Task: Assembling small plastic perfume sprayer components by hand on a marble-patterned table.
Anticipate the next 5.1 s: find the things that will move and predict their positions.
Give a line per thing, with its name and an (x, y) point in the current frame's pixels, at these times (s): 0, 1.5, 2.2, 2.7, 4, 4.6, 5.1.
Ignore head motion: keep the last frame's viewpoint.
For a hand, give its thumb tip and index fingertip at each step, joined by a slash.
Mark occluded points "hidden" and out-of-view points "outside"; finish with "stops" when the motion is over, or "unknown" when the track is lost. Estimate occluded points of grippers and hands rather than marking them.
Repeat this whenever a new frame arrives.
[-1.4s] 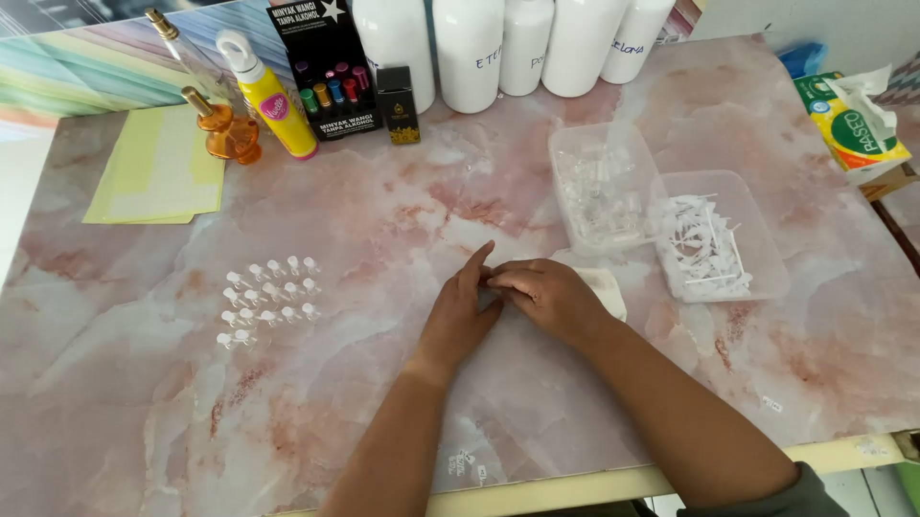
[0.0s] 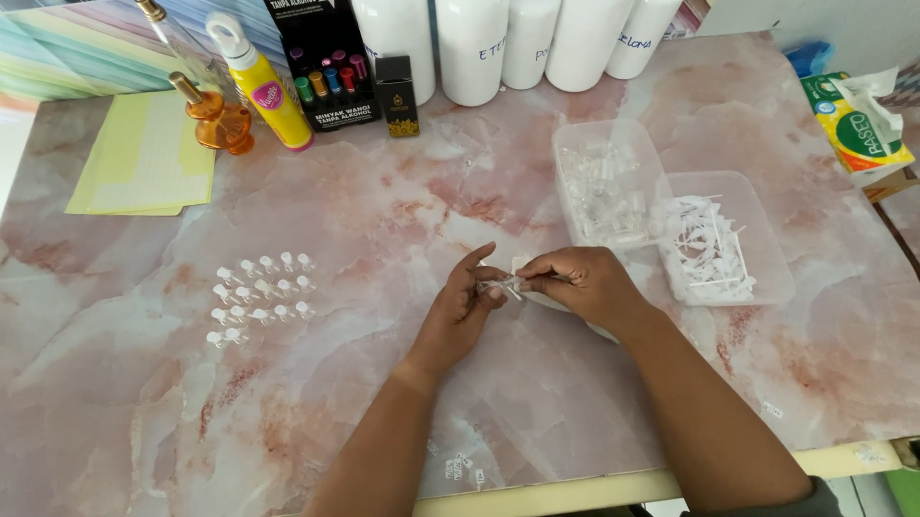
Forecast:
right hand: (527, 282)/(523, 276) (530, 272)/(516, 262) (520, 275)/(516, 276) (523, 281)/(514, 251) (506, 283)/(506, 254) (502, 286)/(508, 256) (497, 290)/(498, 266)

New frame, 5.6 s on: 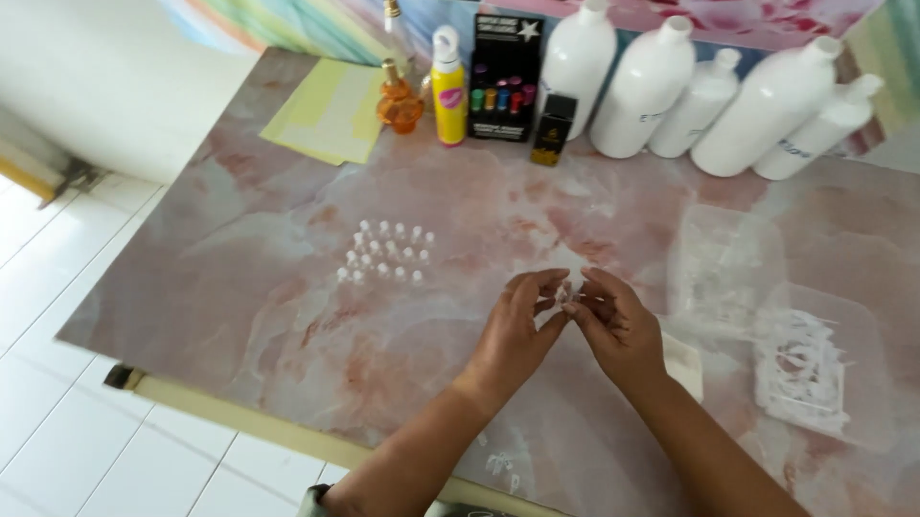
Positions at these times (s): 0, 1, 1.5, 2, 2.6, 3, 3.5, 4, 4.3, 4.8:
small clear vial: (563, 297) hidden hidden (369, 291) stops
white plastic cap with stem: (566, 287) hidden hidden (366, 284) stops
left hand: (569, 313)/(562, 272) (369, 309)/(335, 280) (365, 306)/(342, 286) (366, 305)/(344, 289) (509, 285)/(515, 276) (639, 331)/(634, 338) (685, 266)/(687, 268) (785, 218)/(736, 215) (794, 230)/(748, 228) (799, 254)/(748, 241)
right hand: (575, 305)/(589, 268) (371, 301)/(372, 291) (362, 292)/(364, 279) (361, 294)/(355, 270) (524, 262)/(512, 255) (643, 329)/(622, 316) (713, 289)/(713, 272) (721, 272)/(717, 244) (734, 276)/(723, 255) (730, 283)/(725, 267)

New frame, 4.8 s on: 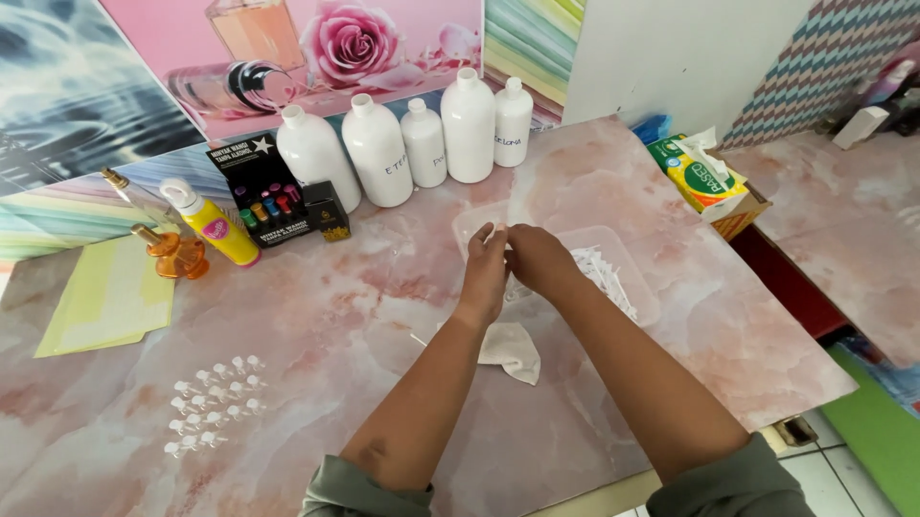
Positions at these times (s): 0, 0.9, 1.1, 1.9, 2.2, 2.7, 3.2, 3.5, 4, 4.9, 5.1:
small clear vial: hidden (418, 332) (419, 342) (382, 331) (387, 336) (395, 346) (424, 353) (427, 351) (417, 343) stops
white cotton swab: (418, 340) (418, 340) (418, 340) (420, 353) (424, 331) (422, 338) (442, 341) (437, 341) (441, 334) (433, 339) (433, 339)
left hand: (504, 223)/(488, 226) (424, 346)/(415, 312) (427, 359)/(421, 324) (392, 336)/(385, 319) (400, 339)/(392, 319) (409, 349)/(407, 330) (435, 364)/(430, 340) (432, 364)/(428, 340) (422, 359)/(413, 334) (415, 357)/(406, 330) (413, 354)/(401, 328)
right hand: (508, 258)/(500, 248) (425, 348)/(416, 316) (423, 347)/(418, 323) (430, 356)/(435, 350) (428, 336)/(433, 335) (432, 337)/(428, 335) (444, 334)/(449, 317) (441, 340)/(441, 330) (443, 333)/(442, 333) (435, 334)/(434, 333) (437, 337)/(437, 335)

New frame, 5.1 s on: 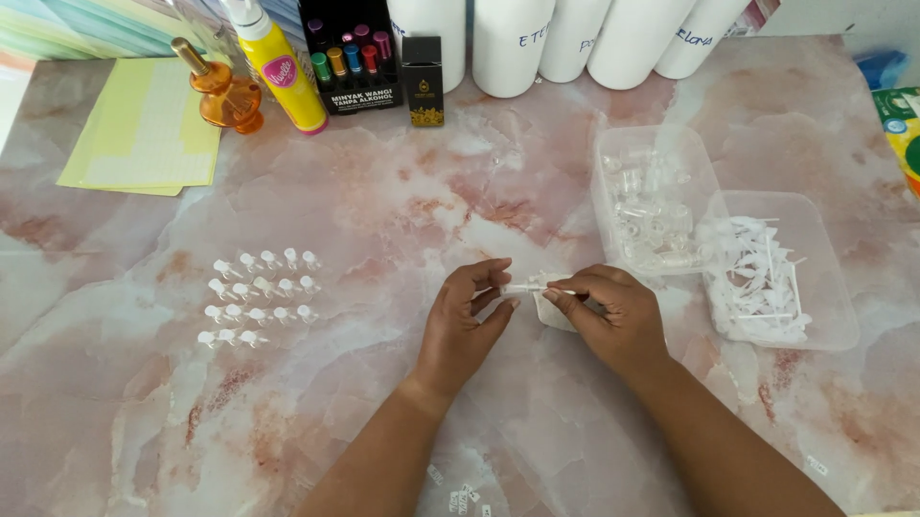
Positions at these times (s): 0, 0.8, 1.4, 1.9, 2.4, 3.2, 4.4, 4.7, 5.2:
left hand: (514, 302)/(506, 264) (523, 302)/(516, 275) (516, 296)/(525, 278) (528, 303)/(523, 276) (528, 303)/(523, 278) (526, 309)/(521, 283) (526, 306)/(526, 274) stops

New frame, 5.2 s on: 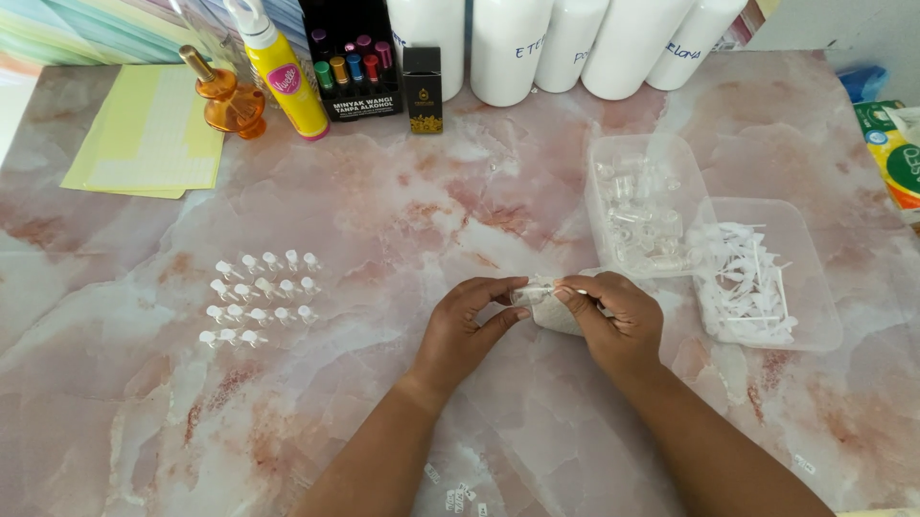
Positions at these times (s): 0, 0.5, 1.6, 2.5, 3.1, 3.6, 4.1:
left hand: (525, 310)/(523, 277) (522, 309)/(523, 280) (524, 310)/(519, 298) (526, 315)/(519, 290) stops
right hand: (556, 290)/(561, 284) (559, 290)/(557, 287) (561, 282)/(554, 289) (552, 292)/(549, 294) stops

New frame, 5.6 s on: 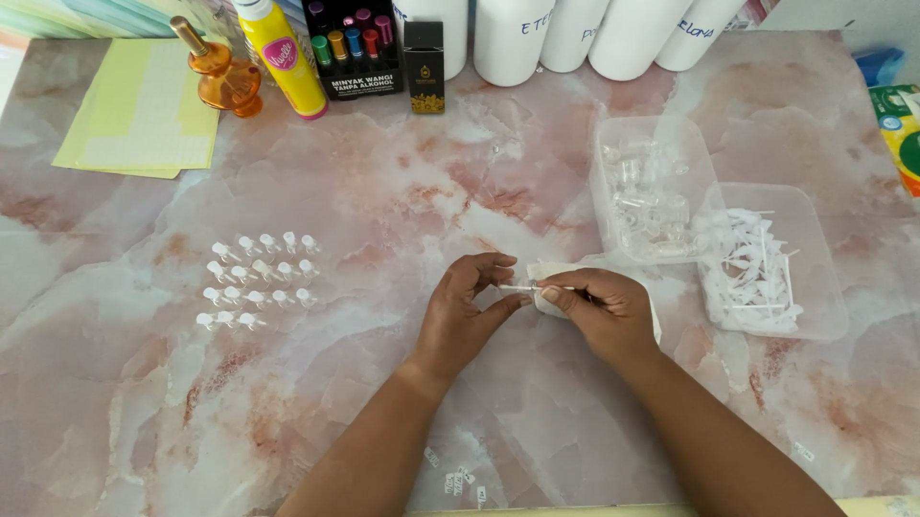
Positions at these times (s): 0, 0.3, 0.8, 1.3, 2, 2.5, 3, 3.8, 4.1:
right hand: (546, 289)/(542, 284) (549, 284)/(547, 283) (551, 283)/(548, 291) (554, 285)/(552, 292) (554, 283)/(551, 299) (560, 275)/(558, 290) (550, 292)/(557, 309) (556, 273)/(556, 279) (557, 278)/(555, 273)

